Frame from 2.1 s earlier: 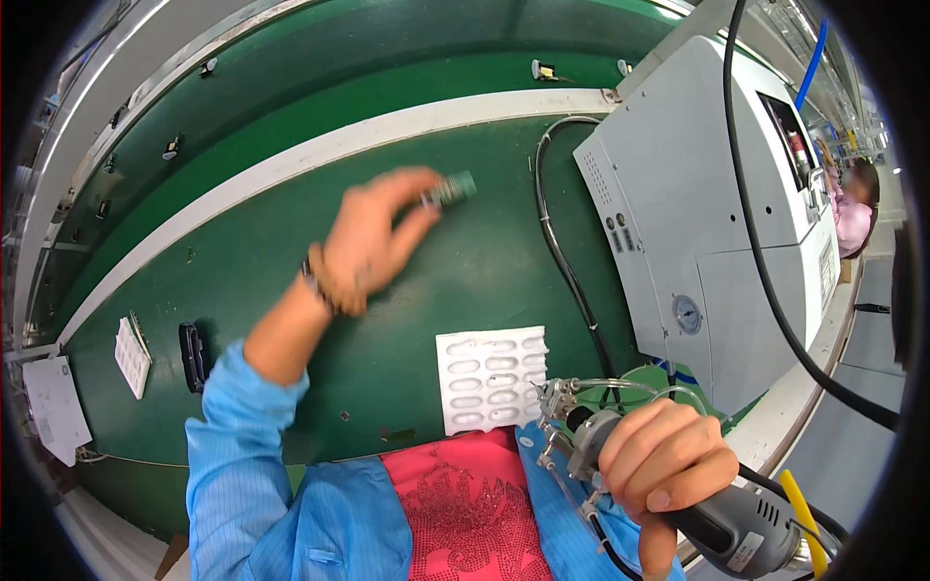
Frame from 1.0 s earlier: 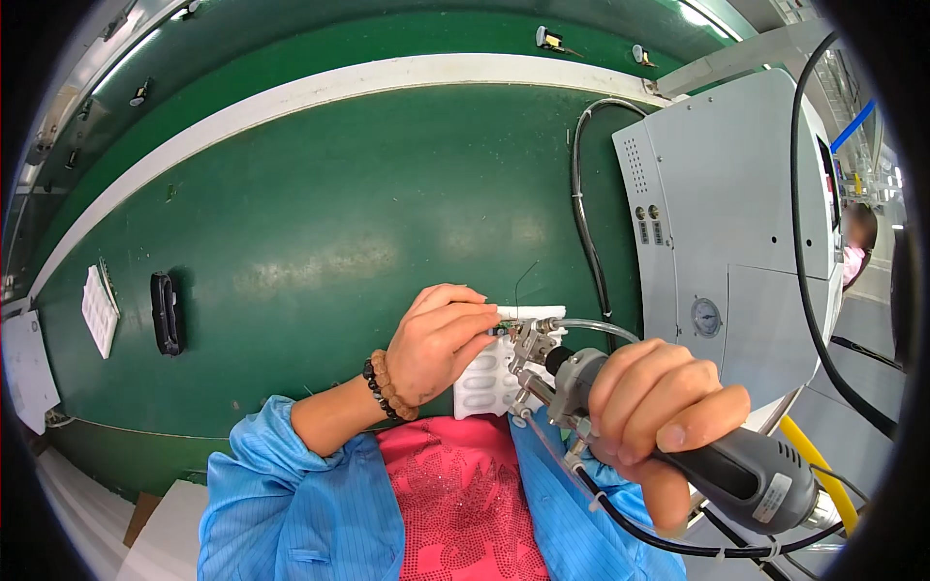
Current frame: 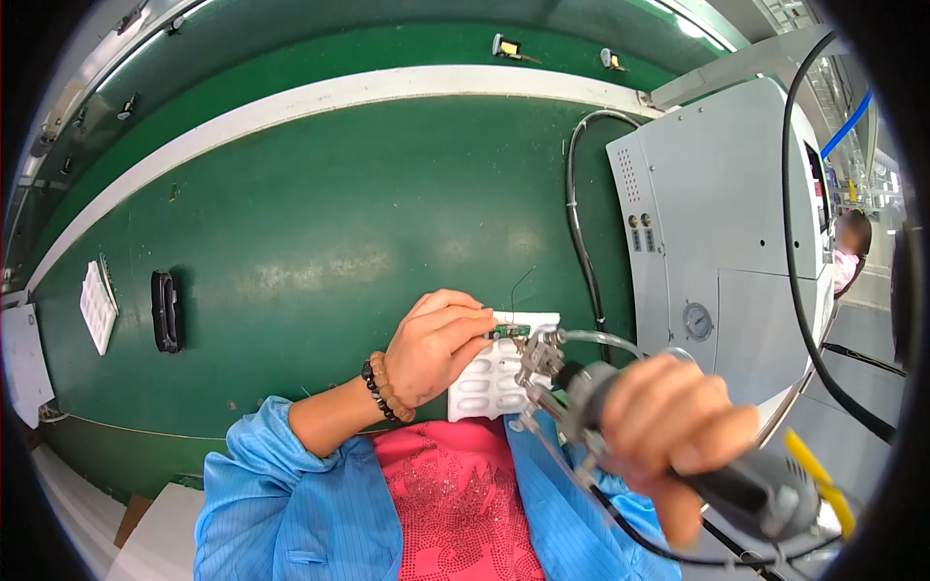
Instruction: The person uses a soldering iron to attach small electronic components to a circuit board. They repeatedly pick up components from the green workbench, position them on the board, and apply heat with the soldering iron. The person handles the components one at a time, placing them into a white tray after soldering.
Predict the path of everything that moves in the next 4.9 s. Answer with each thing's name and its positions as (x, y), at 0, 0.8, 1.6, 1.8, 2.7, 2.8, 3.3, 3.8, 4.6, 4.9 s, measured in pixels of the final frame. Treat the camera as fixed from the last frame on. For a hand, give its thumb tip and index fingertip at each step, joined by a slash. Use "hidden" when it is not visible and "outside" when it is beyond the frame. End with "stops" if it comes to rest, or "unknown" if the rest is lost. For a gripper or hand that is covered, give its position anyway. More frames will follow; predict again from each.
gray corded electric tool with metal feeder tip: (680, 443) (714, 470) (707, 456) (710, 460) (667, 411) (662, 408) (645, 405) (720, 475) (723, 461) (718, 459)
small green circuit board module: (506, 333) (128, 104) stops
small green circuit board module: (507, 48) (507, 48) (543, 295) (532, 330) (503, 324) (499, 324) (498, 328) (513, 306) outside outside
small green circuit board module: (612, 60) (612, 60) (612, 60) (612, 60) (612, 60) (612, 60) (612, 60) (612, 60) (431, 30) (548, 198)
left hand: (483, 342)/(491, 323) (422, 65)/(427, 36) (481, 300)/(498, 267) (482, 341)/(496, 310) (487, 343)/(493, 317) (487, 343)/(493, 317) (486, 342)/(493, 319) (491, 312)/(493, 286) (411, 45)/(418, 29) (487, 206)/(503, 188)
right hand: (663, 536)/(678, 458) (679, 529)/(693, 484) (683, 534)/(697, 474) (685, 536)/(701, 476) (654, 521)/(670, 426) (650, 517)/(665, 423) (614, 513)/(644, 417) (718, 552)/(738, 497) (713, 545)/(736, 480) (710, 550)/(732, 480)

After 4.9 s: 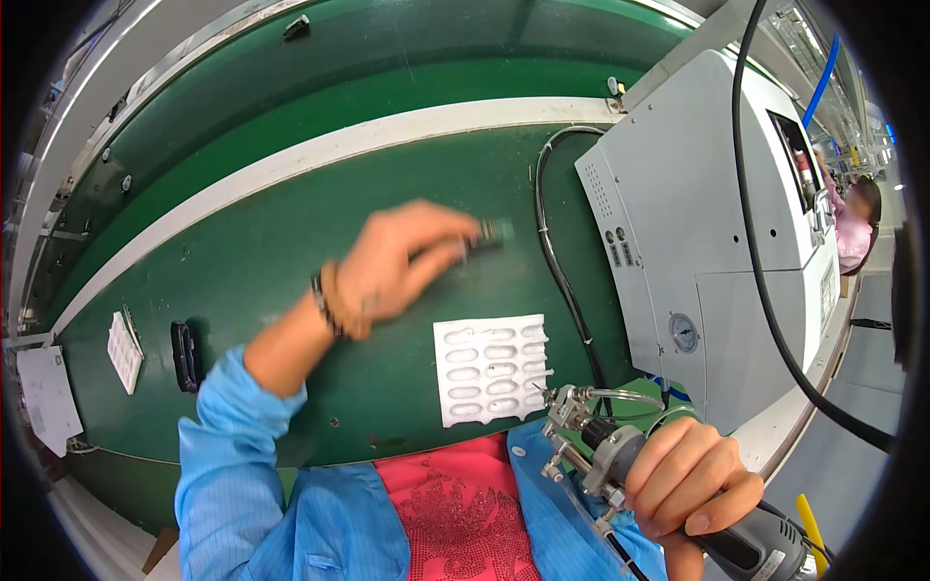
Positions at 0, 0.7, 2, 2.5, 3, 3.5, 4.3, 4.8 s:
gray corded electric tool with metal feeder tip: (686, 501) (665, 487) (639, 486) (662, 530) (653, 549) (664, 542) (653, 521) (650, 517)
small green circuit board module: (487, 235) (487, 359) (448, 369) (447, 396) (405, 421) (288, 124) (108, 216) (108, 216)
left hand: (455, 245)/(470, 224) (475, 362)/(482, 339) (486, 373)/(491, 343) (486, 372)/(490, 341) (474, 360)/(470, 322) (329, 143)/(306, 128) (285, 256)/(293, 232) (199, 288)/(207, 268)
right hand: outside/(699, 527) (628, 575)/(656, 508) outside/(653, 505) outside/(667, 521) outside/(667, 537) outside/(669, 531) outside/(655, 508) outside/(652, 508)

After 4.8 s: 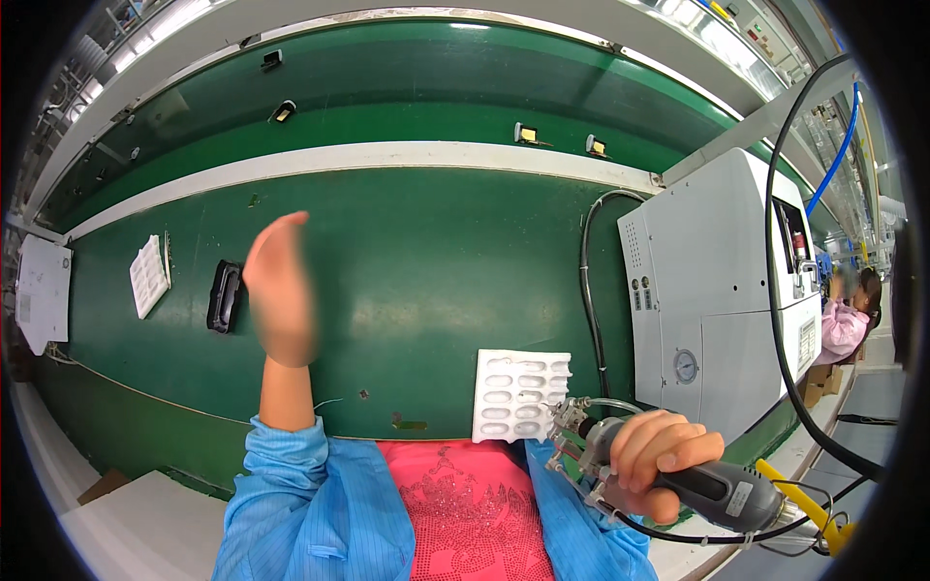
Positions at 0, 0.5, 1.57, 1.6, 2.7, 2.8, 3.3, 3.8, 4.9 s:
gray corded electric tool with metal feeder tip: (668, 468) (667, 471) (662, 467) (662, 468) (668, 452) (671, 451) (676, 445) (676, 450) (667, 450)
small green circuit board module: (525, 134) (525, 134) (525, 134) (525, 134) (525, 134) (525, 134) (525, 134) (525, 134) (405, 108)
left hand: (285, 228)/(295, 215) outside outside outside (240, 283)/(238, 277) (218, 272)/(213, 266) (162, 220)/(159, 221) (350, 135)/(354, 115) (367, 133)/(355, 121)
right hand: (655, 530)/(669, 464) (651, 538)/(681, 473) (656, 539)/(675, 470) (656, 539)/(675, 470) (655, 506)/(676, 448) (653, 507)/(676, 447) (656, 510)/(676, 446) (653, 511)/(674, 450) (631, 515)/(657, 451)

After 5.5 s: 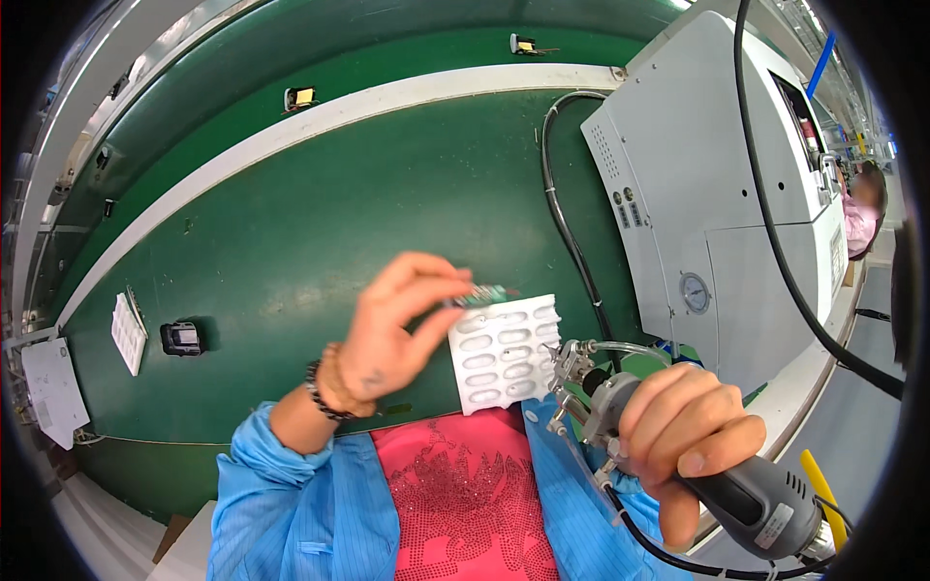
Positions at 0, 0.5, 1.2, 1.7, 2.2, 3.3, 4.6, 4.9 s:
gray corded electric tool with metal feeder tip: (689, 453) (672, 434) (614, 394) (666, 445) (674, 465) (602, 396) (700, 468) (686, 471)
small green circuit board module: (480, 296) (505, 319) (496, 318) (498, 318) (499, 318) (490, 316) (152, 96) (152, 96)
small green circuit board module: (299, 99) (299, 99) (299, 99) (299, 99) (299, 99) (299, 99) (299, 99) (113, 176)
left hand: (453, 307)/(464, 282) (487, 335)/(492, 309) (491, 337)/(493, 312) (483, 357)/(483, 339) (494, 336)/(494, 309) (492, 339)/(496, 312) (172, 189)/(167, 172) (167, 182)/(162, 161)
right hand: (651, 551)/(688, 467) (644, 547)/(678, 450) (605, 518)/(629, 404) (644, 551)/(676, 471) (658, 546)/(691, 491) (587, 516)/(614, 409) (711, 570)/(730, 484) (690, 578)/(710, 489)

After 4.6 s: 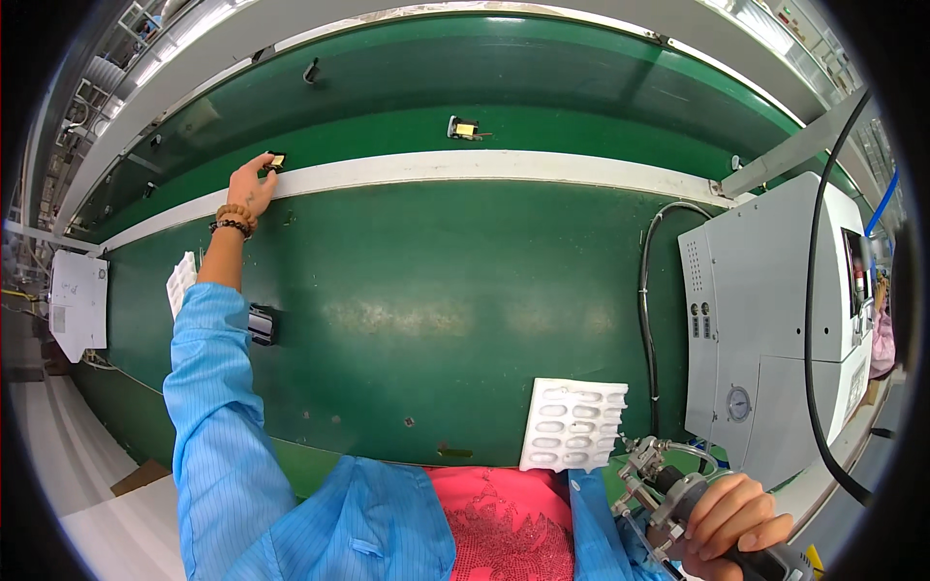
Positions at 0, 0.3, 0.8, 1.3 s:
small green circuit board module: (273, 161) (264, 152) (327, 153) (588, 397)
left hand: (272, 172)/(270, 153) (266, 163)/(266, 139) (318, 171)/(320, 143) (565, 404)/(573, 385)

